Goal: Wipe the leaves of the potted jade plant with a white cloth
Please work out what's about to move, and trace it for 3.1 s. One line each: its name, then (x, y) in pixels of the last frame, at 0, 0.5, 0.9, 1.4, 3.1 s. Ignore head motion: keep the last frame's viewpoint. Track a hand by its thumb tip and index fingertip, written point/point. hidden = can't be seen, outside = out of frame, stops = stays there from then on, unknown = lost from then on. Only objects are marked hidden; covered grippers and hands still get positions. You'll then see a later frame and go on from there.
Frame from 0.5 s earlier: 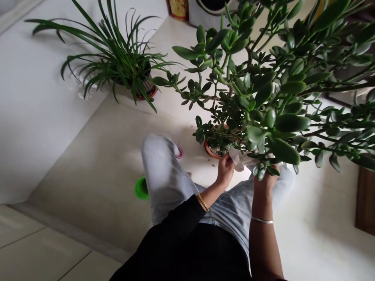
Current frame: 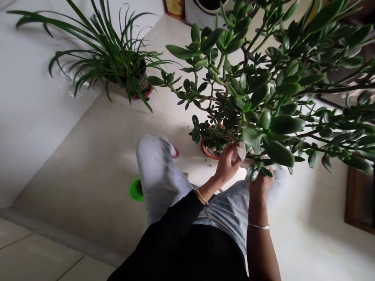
left hand: (240, 157)/(243, 150) (256, 154)/(253, 150) (256, 153)/(248, 156) (252, 154)/(246, 156) (256, 152)/(260, 150)
right hand: (258, 163)/(258, 161) (257, 162)/(260, 162) (258, 161)/(260, 156) (260, 160)/(259, 158) (261, 157)/(269, 153)

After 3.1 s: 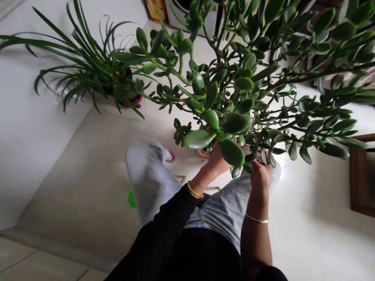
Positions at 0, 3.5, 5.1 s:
left hand: (241, 149)/(246, 147) (235, 151)/(230, 147) (232, 146)/(230, 148)
right hand: (247, 155)/(256, 150) (241, 150)/(239, 148) unknown

